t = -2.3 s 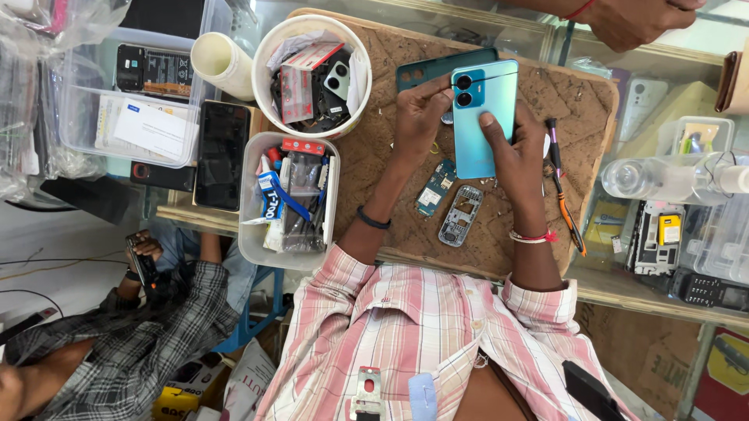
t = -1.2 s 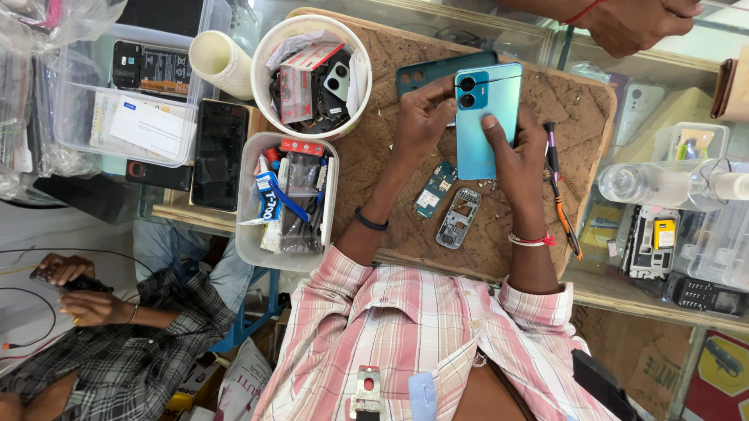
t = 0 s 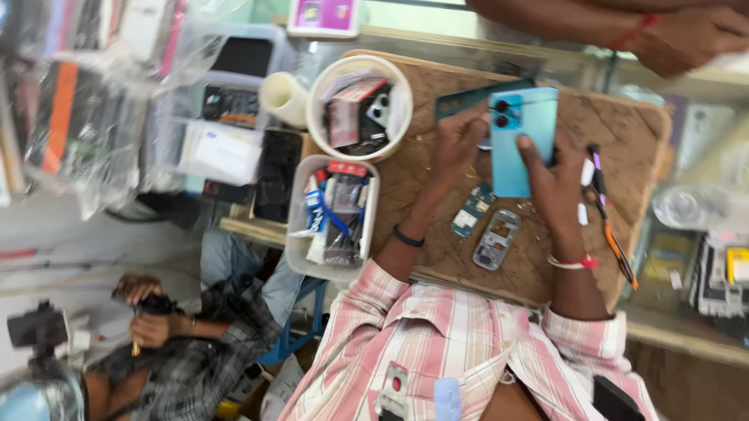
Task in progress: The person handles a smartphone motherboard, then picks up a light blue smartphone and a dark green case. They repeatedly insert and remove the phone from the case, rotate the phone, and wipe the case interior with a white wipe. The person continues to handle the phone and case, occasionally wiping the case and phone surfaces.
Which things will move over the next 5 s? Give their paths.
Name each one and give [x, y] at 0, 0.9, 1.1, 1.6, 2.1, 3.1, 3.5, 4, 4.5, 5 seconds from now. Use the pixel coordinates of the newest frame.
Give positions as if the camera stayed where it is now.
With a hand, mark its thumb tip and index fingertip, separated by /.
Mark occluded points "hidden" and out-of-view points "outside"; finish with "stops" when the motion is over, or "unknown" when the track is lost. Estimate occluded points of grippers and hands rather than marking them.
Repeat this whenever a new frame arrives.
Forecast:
left hand: [487, 115]/[495, 97] [485, 114]/[497, 98] [488, 115]/[499, 99] [491, 118]/[500, 102] [488, 114]/[499, 99] [466, 113]/[481, 122] [489, 112]/[495, 103] stops

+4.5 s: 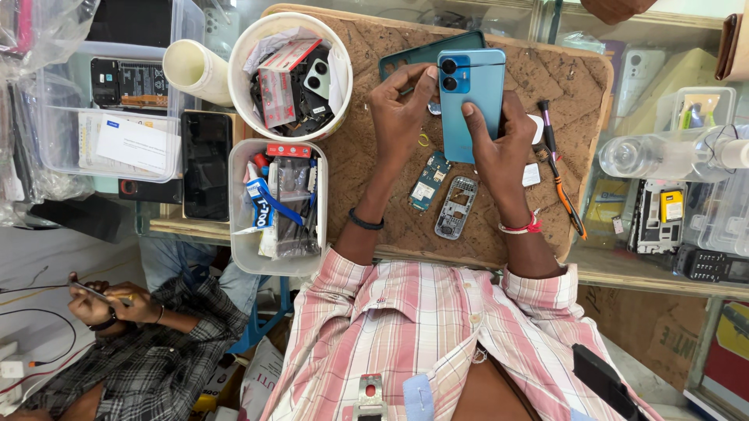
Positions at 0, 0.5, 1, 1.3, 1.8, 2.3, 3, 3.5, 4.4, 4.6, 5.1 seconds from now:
left hand: [433, 72]/[438, 66] [434, 73]/[439, 66] [434, 72]/[440, 66] [436, 74]/[441, 67] [433, 80]/[438, 67] [426, 77]/[436, 67] [436, 84]/[451, 56] [430, 74]/[438, 58] [427, 80]/[435, 65] [423, 80]/[431, 68] [421, 77]/[427, 72]
right hand: [465, 103]/[479, 108] [466, 103]/[478, 109] [468, 103]/[480, 106] [469, 102]/[480, 105] [474, 103]/[473, 97] [476, 106]/[467, 102] [468, 108]/[466, 98] [472, 105]/[487, 87] stops

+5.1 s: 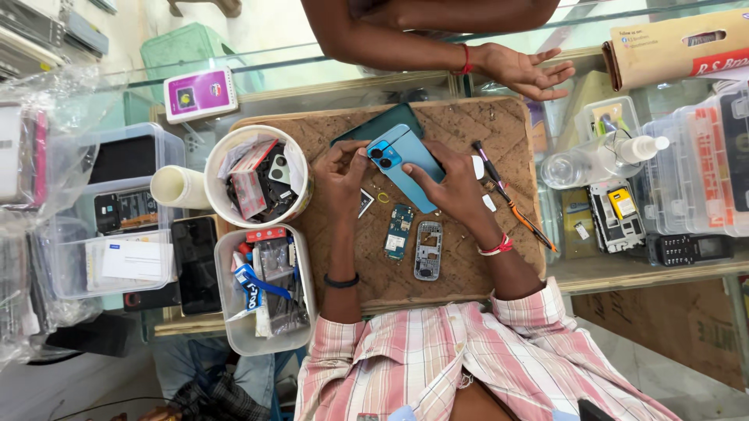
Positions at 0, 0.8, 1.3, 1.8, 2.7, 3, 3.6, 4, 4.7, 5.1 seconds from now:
light blue smartphone: [410, 167] [388, 171] [402, 182] stops
left hand: [362, 150]/[366, 144] [340, 141]/[385, 120] [366, 147]/[405, 125] [382, 151]/[416, 137] [368, 148]/[411, 135] [368, 147]/[413, 137] [367, 150]/[412, 136] [368, 152]/[411, 136] [389, 156]/[421, 138] [388, 153]/[421, 139]
right hand: [405, 167]/[414, 147] [408, 160]/[412, 139] [423, 148]/[426, 141] [414, 161]/[415, 150] [426, 157]/[431, 151] [431, 155]/[435, 155] [429, 152]/[432, 145] [428, 150]/[430, 143] [418, 163]/[423, 156] [423, 161]/[434, 154]

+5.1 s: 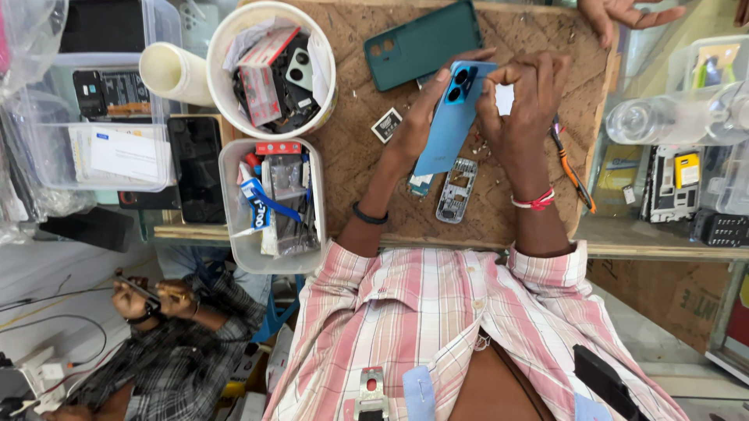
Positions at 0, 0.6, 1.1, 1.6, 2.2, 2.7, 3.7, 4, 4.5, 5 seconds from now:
light blue smartphone: [451, 119] [451, 133] [455, 126] [451, 125] [458, 120] [420, 97] [415, 99] [411, 105] [401, 101] [408, 88]
left hand: [442, 70]/[488, 56] [450, 86]/[483, 85] [449, 83]/[477, 82] [438, 78]/[479, 68] [421, 79]/[467, 56] [393, 68]/[412, 49] [402, 85]/[426, 47] [391, 82]/[416, 49] [362, 74]/[412, 49] [362, 51]/[408, 30]
right hand: [482, 86]/[499, 79] [476, 97]/[491, 88] [474, 93]/[500, 87] [488, 82]/[505, 84] [514, 65]/[517, 65] [490, 74]/[492, 76] [492, 71]/[496, 69] [494, 69]/[500, 66] [483, 76]/[502, 84] [427, 122]/[437, 103]

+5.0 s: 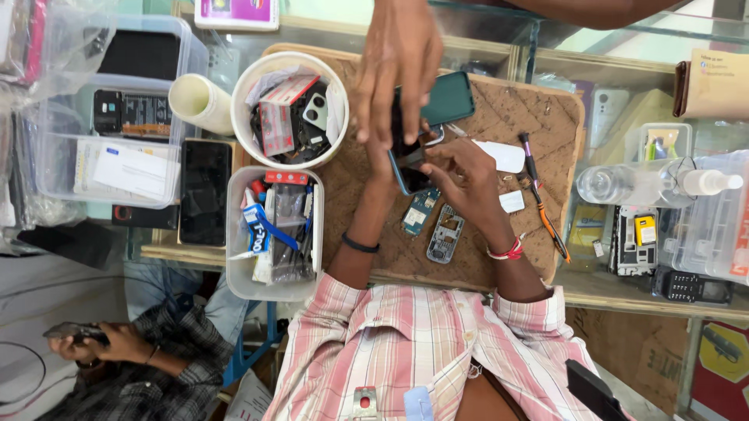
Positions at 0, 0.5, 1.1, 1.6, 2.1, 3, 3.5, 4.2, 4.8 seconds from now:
light blue smartphone: [408, 140] [393, 146] [393, 145] [392, 143] [391, 143] [399, 147] [412, 146] [418, 132] [407, 135]
left hand: [371, 106]/[410, 95] [364, 107]/[374, 80] [363, 107]/[394, 100] [349, 115]/[392, 94] [341, 118]/[394, 90] [354, 115]/[407, 72] [372, 124]/[418, 79] [401, 114]/[431, 102] [397, 112]/[414, 95]
right hand: [423, 169]/[433, 155] [413, 195]/[408, 173] [422, 186]/[417, 158] [407, 191]/[412, 175] [402, 199]/[405, 191] [438, 159]/[447, 154] [393, 214]/[419, 146] [399, 197]/[439, 133] [429, 178]/[420, 164]

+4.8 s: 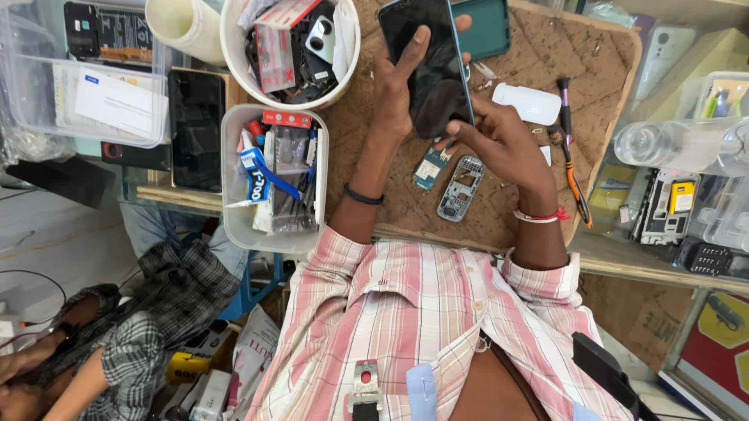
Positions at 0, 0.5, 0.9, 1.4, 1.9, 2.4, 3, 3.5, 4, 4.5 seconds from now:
light blue smartphone: [428, 68] [422, 53] [434, 58] [416, 69] [426, 55] [446, 40] [467, 26] [475, 34] [457, 55] [436, 57]
left hand: [419, 37]/[441, 14] [401, 31]/[413, 13] [389, 24]/outside [376, 28]/outside [411, 41]/[448, 21] [436, 66]/outside [438, 43]/outside [440, 47]/[445, 13] [423, 43]/[439, 14] [419, 43]/[452, 15]
right hand: [450, 123]/[440, 106] [429, 122]/[439, 96] [461, 103]/[457, 98] [455, 112]/[449, 104] [454, 112]/[463, 66] [485, 105]/[467, 63] [465, 98]/[499, 50] [452, 102]/[486, 78] [436, 109]/[466, 88] [426, 123]/[446, 87]

